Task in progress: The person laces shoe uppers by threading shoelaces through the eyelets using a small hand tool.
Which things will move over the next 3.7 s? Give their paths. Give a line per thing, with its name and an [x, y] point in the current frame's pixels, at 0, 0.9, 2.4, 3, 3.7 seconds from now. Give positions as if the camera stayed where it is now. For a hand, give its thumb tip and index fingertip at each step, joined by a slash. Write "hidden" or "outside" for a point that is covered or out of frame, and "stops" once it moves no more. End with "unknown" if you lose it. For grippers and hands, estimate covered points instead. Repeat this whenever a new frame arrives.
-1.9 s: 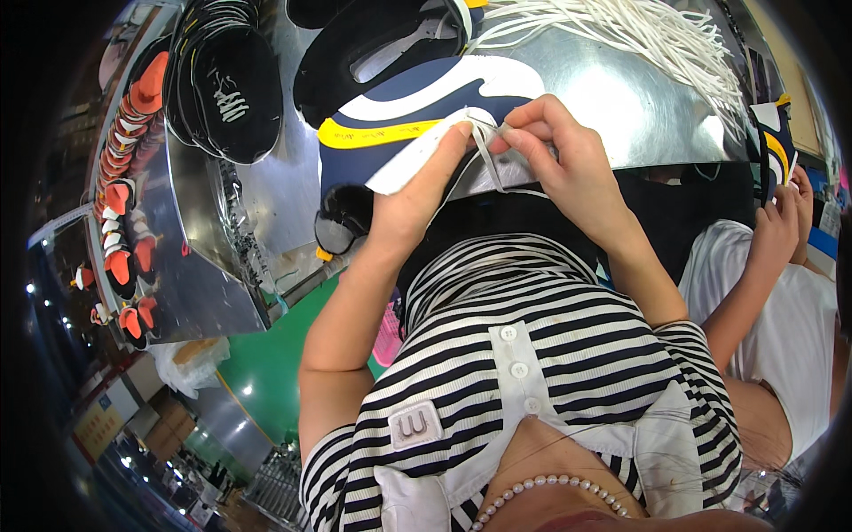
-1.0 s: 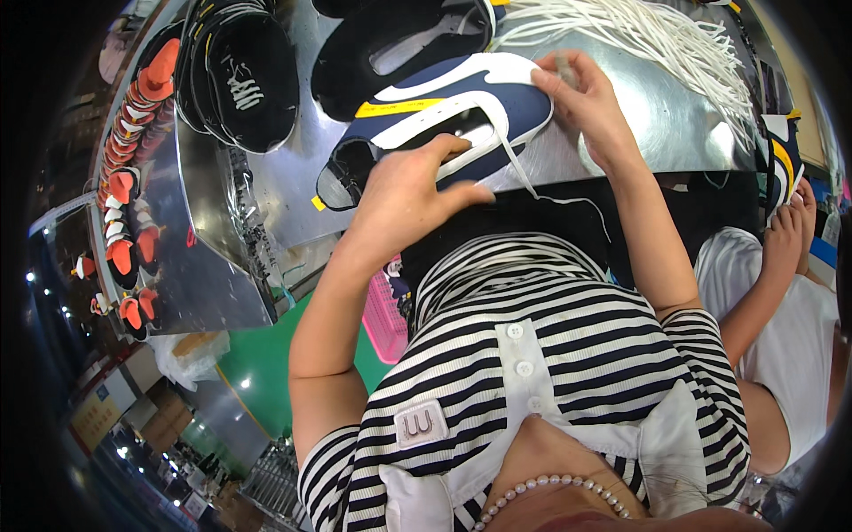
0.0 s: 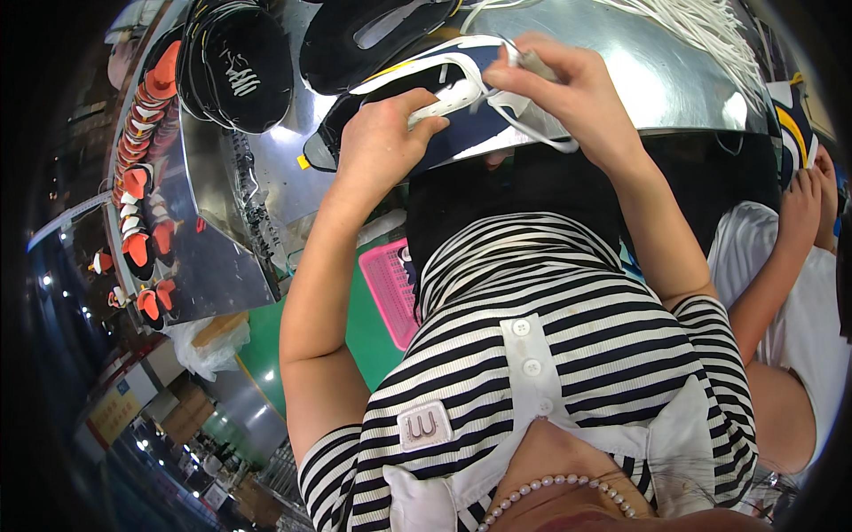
navy, white and yellow shoe upper: [429, 100] [437, 112] [421, 90] [401, 98] [420, 102]
white shoelace: [513, 120] [470, 87] [474, 120] [460, 131] [463, 124]
small lacing hook tool: [532, 63] [495, 99] hidden [524, 34] [535, 58]
left hand: [444, 122]/[432, 105] [458, 95]/[441, 98] [431, 148]/[450, 125] [432, 103]/[443, 122] [440, 101]/[440, 98]
right hand: [498, 79]/[495, 78] [497, 101]/[504, 96] [515, 18]/[497, 20] [487, 72]/[498, 34] [496, 73]/[506, 66]

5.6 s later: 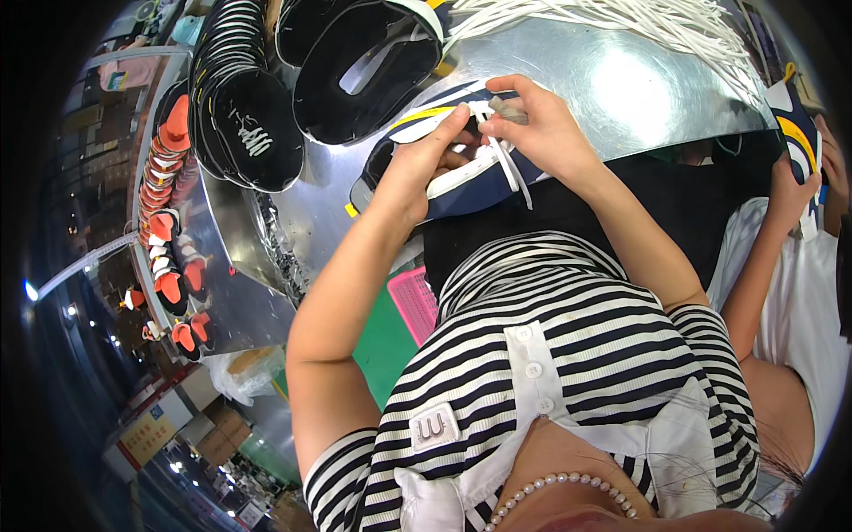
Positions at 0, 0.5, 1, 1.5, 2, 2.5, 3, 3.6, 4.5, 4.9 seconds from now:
navy, white and yellow shoe upper: [453, 153] [439, 149] [442, 150] [445, 158] [456, 160] [449, 148] [453, 146] [430, 165] [427, 174] [432, 174]
white shoelace: [501, 153] [493, 157] [500, 179] [497, 169] [432, 154] [491, 151] [481, 147] [480, 196] [476, 176] [472, 178]
small lacing hook tool: [505, 109] [505, 125] [475, 126] [474, 95] [488, 77] [503, 168] [482, 168] [475, 165] [465, 123] [479, 151]
left hand: [464, 116]/[468, 128] [466, 132]/[458, 125] [471, 139]/[476, 156] [475, 141]/[466, 121] [369, 227]/[351, 208] [468, 172]/[447, 162] [479, 180]/[461, 170] [469, 202]/[452, 201] [442, 158]/[414, 146] [438, 167]/[412, 152]
right hand: [480, 129]/[486, 91] [506, 128]/[509, 125] [479, 135]/[487, 111] [477, 101]/[475, 89] [486, 82]/[490, 70] [510, 173]/[512, 163] [484, 170]/[492, 168] [476, 180]/[463, 163] [446, 146]/[443, 122] [469, 158]/[474, 141]

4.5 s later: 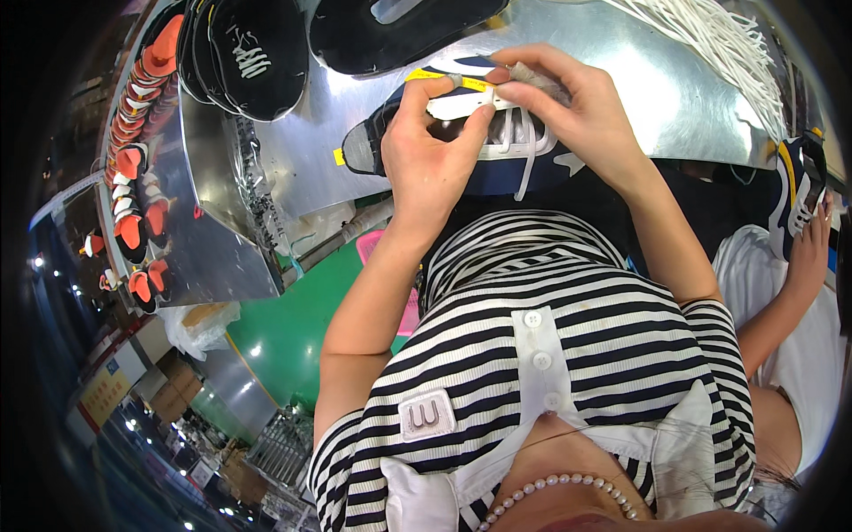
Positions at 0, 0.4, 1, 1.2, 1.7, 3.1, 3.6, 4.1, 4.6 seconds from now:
navy, white and yellow shoe upper: [466, 122] [468, 124] [468, 114] [477, 110] [492, 94] [486, 86] [478, 97] [431, 116] [457, 121]
white shoelace: [519, 137] [513, 138] [496, 111] [507, 106] [530, 101] [521, 83] [515, 107] [485, 152] [483, 146]
small lacing hook tool: [530, 77] [534, 111] [570, 75] [563, 71] [578, 146] [551, 126] [530, 122] [482, 118] [486, 106]
left hand: [486, 109]/[454, 89] [477, 118]/[449, 95] [456, 109]/[432, 79] [458, 94]/[437, 70] [523, 140]/[506, 111] [519, 116]/[493, 104] [509, 140]/[494, 127] [468, 157]/[466, 155] [481, 165]/[470, 144]
right hand: [505, 96]/[501, 70] [522, 116]/[530, 100] [544, 85]/[552, 70] [548, 75]/[555, 63] [553, 146]/[554, 145] [556, 136]/[560, 126] [531, 131]/[536, 123] [494, 130]/[483, 111] unknown

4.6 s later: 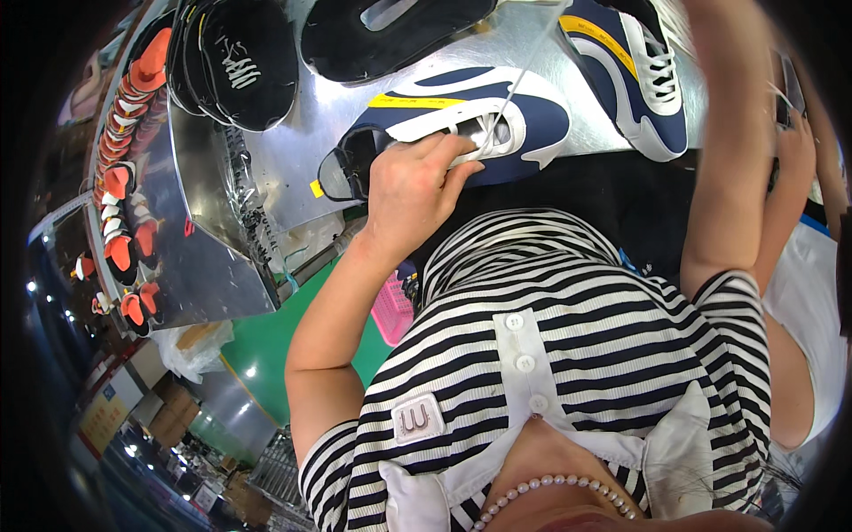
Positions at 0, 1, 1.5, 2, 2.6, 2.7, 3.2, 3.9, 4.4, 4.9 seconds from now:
navy, white and yellow shoe upper: [446, 126] [433, 142] [433, 139] [432, 138] [430, 125] [433, 122] [433, 134] [429, 116] stops
white shoelace: [473, 150] [467, 138] [470, 132] [466, 136] [454, 118] [456, 117] [451, 127] [452, 109] [447, 114] [455, 110]
small lacing hook tool: [474, 110] [480, 84] [489, 108] [479, 106] [493, 82] [501, 73] [473, 119] [553, 137] [484, 108] [475, 147]
left hand: [472, 168]/[461, 148] [443, 107]/[418, 99] [447, 122]/[410, 99] [446, 124]/[410, 99] [427, 116]/[391, 84] [437, 124]/[404, 90] [437, 118]/[424, 92] [419, 144]/[387, 108] [445, 152]/[428, 139] [446, 148]/[423, 133]

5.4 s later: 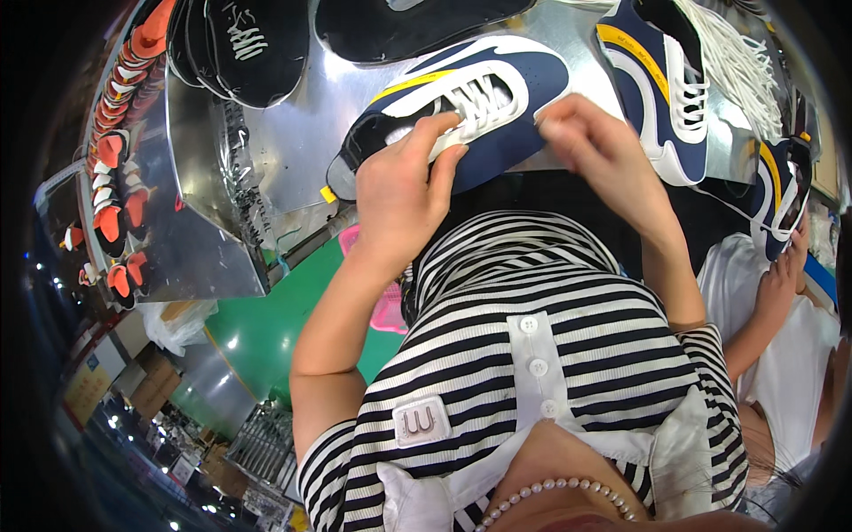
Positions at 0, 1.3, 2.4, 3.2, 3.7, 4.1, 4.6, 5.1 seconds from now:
navy, white and yellow shoe upper: [453, 113] [435, 136] [435, 150] [415, 144] [421, 140] [416, 172] [399, 175] [425, 190]
white shoelace: [477, 101] [472, 150] [466, 143] [442, 177] [438, 161] [455, 167] [453, 189] [476, 204]
small lacing hook tool: [543, 122] [574, 84] [581, 109] [468, 78] [464, 77] [464, 74] [465, 159] [507, 173]
left hand: [462, 148]/[452, 124] [503, 137]/[492, 126] [424, 149]/[436, 116] [447, 155]/[433, 149] [430, 167]/[399, 140] [391, 158]/[401, 134] [397, 156]/[400, 130] [422, 162]/[438, 133]
right hand: [535, 125]/[539, 122] [545, 90]/[554, 89] [561, 108]/[547, 91] [464, 90]/[462, 70] [462, 90]/[460, 69] [466, 83]/[464, 66] [447, 175]/[453, 160] [484, 195]/[485, 179]

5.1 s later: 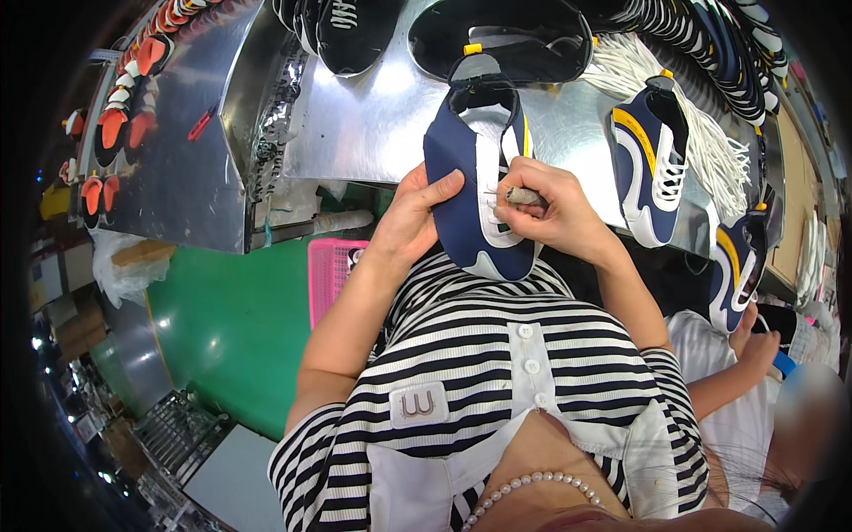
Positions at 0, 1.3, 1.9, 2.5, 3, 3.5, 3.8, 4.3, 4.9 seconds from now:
navy, white and yellow shoe upper: [479, 173] [338, 46] [350, 12] hidden hidden hidden hidden hidden hidden
white shoelace: [499, 206] hidden [326, 18] hidden hidden hidden hidden hidden hidden
small lacing hook tool: [520, 197] [702, 146] hidden hidden [663, 89] [644, 134] [627, 168] [572, 130] [596, 138]
navy, white and yellow shoe upper: [652, 166] [653, 158] [657, 149] [331, 39] [357, 30] stops
navy, white and yellow shoe upper: [503, 40] [503, 40] [503, 40] [503, 40] [536, 36] [611, 39] [497, 131] [489, 128] [528, 88]
white shoelace: hidden hidden hidden hidden hidden [708, 277] [583, 221] [549, 164] [550, 137]
left hand: [454, 171]/[469, 155] [354, 10]/[355, 1] [574, 115]/[570, 66] outside [522, 51]/[509, 26] [563, 26]/[561, 11] [410, 121]/[418, 100] [522, 98]/[501, 139] [543, 90]/[557, 106]
right hand: [497, 209]/[502, 197] [679, 131]/[699, 131] [675, 128]/[666, 122] [592, 95]/[591, 81] [642, 77]/[645, 75] unknown

